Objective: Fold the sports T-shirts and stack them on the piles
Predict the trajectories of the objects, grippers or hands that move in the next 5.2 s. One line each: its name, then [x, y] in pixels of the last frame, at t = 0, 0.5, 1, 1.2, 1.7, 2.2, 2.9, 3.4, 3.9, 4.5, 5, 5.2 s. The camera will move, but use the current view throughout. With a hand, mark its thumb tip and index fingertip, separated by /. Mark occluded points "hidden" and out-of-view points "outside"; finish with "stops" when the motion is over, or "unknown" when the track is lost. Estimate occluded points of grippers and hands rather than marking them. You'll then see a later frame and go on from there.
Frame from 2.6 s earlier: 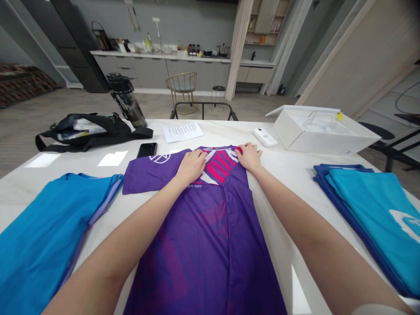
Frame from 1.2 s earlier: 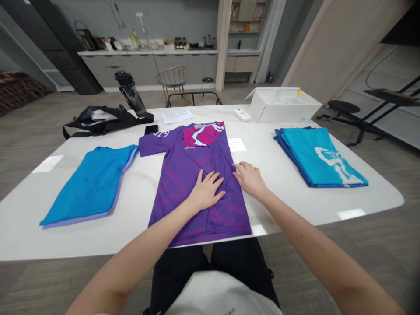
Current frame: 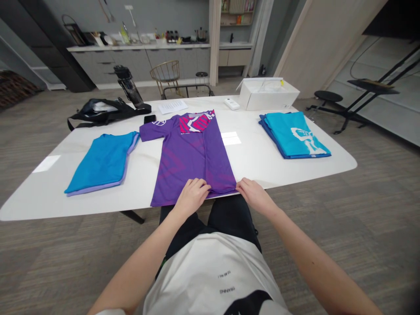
purple sports T-shirt: [193, 152] [193, 153] [191, 157] [190, 157] [189, 153] [191, 149] [196, 154] [196, 155] [196, 151] [200, 150] stops
left hand: [208, 190]/[210, 189] [205, 185]/[206, 185] [161, 132]/[164, 132] [157, 124]/[158, 122] [161, 123]/[158, 121] [178, 111]/[175, 116] [185, 120]/[188, 118] [185, 120]/[186, 120] [179, 108]/[181, 109] [182, 109]/[182, 111] [190, 118]/[190, 116] [191, 120]/[191, 117]
right hand: [237, 189]/[237, 191] [228, 183]/[227, 184] [189, 135]/[188, 136] [176, 124]/[176, 125] [176, 116]/[177, 117] [186, 112]/[187, 113] [184, 130]/[190, 126] [192, 133]/[195, 132] [204, 114]/[203, 111] [211, 112]/[211, 108] [210, 117]/[213, 114] [211, 117]/[213, 115]

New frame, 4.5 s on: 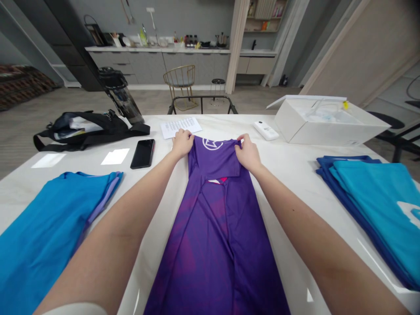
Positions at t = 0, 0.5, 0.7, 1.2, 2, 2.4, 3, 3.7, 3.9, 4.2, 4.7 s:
purple sports T-shirt: [215, 210] [217, 212] [216, 214] [218, 229] [227, 237] [226, 247] [229, 251] [230, 259] [229, 249] [229, 244] [228, 252]
left hand: [193, 136]/[192, 138] [204, 152]/[203, 148] [205, 159]/[205, 152] [200, 210]/[197, 205] [206, 244]/[201, 236] [202, 258]/[196, 246] outside/[214, 308] outside outside outside outside
right hand: [237, 147]/[238, 140] [234, 153]/[239, 148] [237, 157]/[240, 152] [207, 193]/[204, 192] [221, 205]/[216, 201] [207, 233]/[206, 228] [229, 241]/[223, 232] outside outside outside outside

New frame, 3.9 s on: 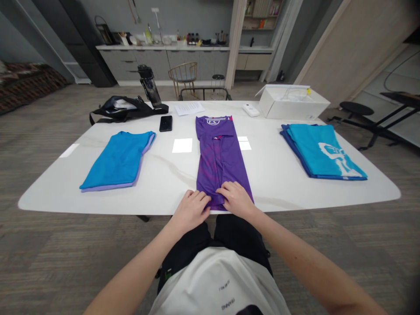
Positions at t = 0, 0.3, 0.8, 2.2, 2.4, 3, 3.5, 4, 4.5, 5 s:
left hand: [209, 206]/[211, 203] [207, 208]/[208, 204] [210, 211]/[209, 214] [220, 206]/[220, 209] [225, 205]/[224, 207] [217, 180]/[215, 183] [217, 181]/[216, 183] [215, 134]/[213, 133] [210, 127]/[205, 122] [219, 140]/[218, 132]
right hand: [224, 195]/[217, 194] [226, 201]/[219, 199] [229, 204]/[221, 202] [208, 139]/[212, 139] [211, 137]/[215, 138] [230, 131]/[232, 133] [228, 123]/[230, 124] [235, 120]/[234, 122] [234, 121]/[234, 122] [221, 137]/[220, 132]

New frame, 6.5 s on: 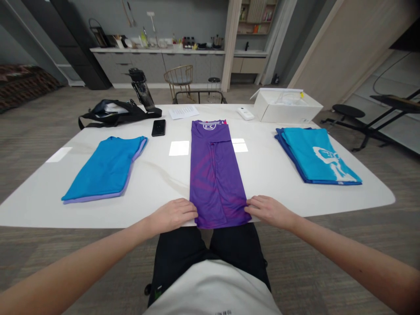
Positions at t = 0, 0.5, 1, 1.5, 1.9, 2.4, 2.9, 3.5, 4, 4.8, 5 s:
purple sports T-shirt: [215, 168] [213, 152] [213, 149] [212, 133] [213, 137] stops
left hand: [191, 216]/[199, 217] [197, 153]/[195, 156] [196, 151]/[198, 148] [196, 117]/[196, 112] [196, 118]/[196, 113] [210, 122]/[209, 119] [209, 126]/[207, 122] [208, 132]/[210, 130] [210, 144]/[210, 137] [204, 161]/[202, 152] [198, 166]/[196, 157]
right hand: [252, 209]/[245, 210] [234, 155]/[232, 158] [231, 149]/[233, 151] [226, 111]/[228, 114] [226, 116]/[226, 117] [219, 120]/[221, 119] [212, 124]/[214, 121] [214, 130]/[213, 126] [216, 139]/[219, 134] [223, 157]/[224, 150] [228, 162]/[229, 154]

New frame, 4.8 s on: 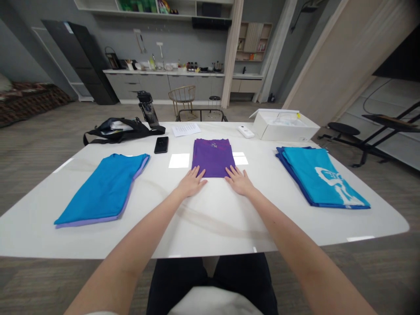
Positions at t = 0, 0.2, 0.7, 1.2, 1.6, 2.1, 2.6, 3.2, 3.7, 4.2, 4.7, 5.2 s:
purple sports T-shirt: [213, 157] [213, 157] [213, 157] [214, 158] [214, 160] [216, 190] [216, 202] [215, 200] [215, 201] [224, 193] [344, 218] [334, 201]
left hand: [206, 180]/[204, 171] [200, 186]/[198, 176] [212, 179]/[209, 169] [193, 178]/[196, 177] [192, 178]/[193, 179] [186, 225]/[191, 222] [188, 240]/[189, 235] [197, 193]/[197, 187] [195, 174]/[190, 169] [209, 161]/[209, 158] [335, 171]/[325, 170] [310, 166]/[308, 168]
right hand: [225, 177]/[226, 169] [230, 182]/[231, 173] [217, 177]/[219, 168] [237, 179]/[234, 175] [238, 178]/[237, 179] [252, 219]/[250, 221] [253, 238]/[251, 237] [231, 188]/[232, 186] [226, 171]/[231, 171] [249, 166]/[249, 163] outside/[410, 196] [367, 174]/[362, 171]

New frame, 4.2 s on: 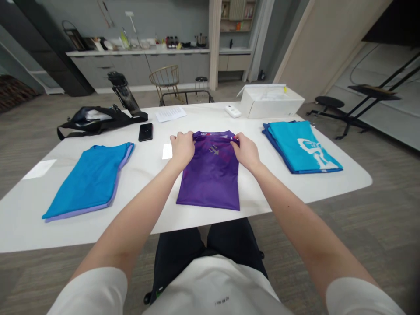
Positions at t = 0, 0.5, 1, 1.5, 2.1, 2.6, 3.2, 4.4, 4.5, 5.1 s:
purple sports T-shirt: [211, 171] [304, 172] [306, 167] [298, 148] [295, 150] [299, 145] stops
blue T-shirt with white lettering: [89, 179] [89, 179] hidden hidden hidden hidden hidden [76, 173] [73, 170] [157, 150]
left hand: [193, 141]/[194, 138] [306, 132]/[299, 133] [292, 136]/[290, 139] [277, 121]/[276, 122] [296, 141]/[298, 136] [292, 172]/[297, 169] [220, 169]/[223, 169] [98, 172]/[103, 175] [94, 167]/[99, 170] [184, 151]/[186, 153]
right hand: [233, 142]/[233, 140] [380, 154]/[368, 147] [342, 138]/[338, 136] [322, 114]/[320, 113] [305, 130]/[305, 126] [320, 161]/[319, 158] [233, 164]/[232, 166] [113, 158]/[115, 160] [113, 154]/[114, 156] [206, 140]/[204, 141]

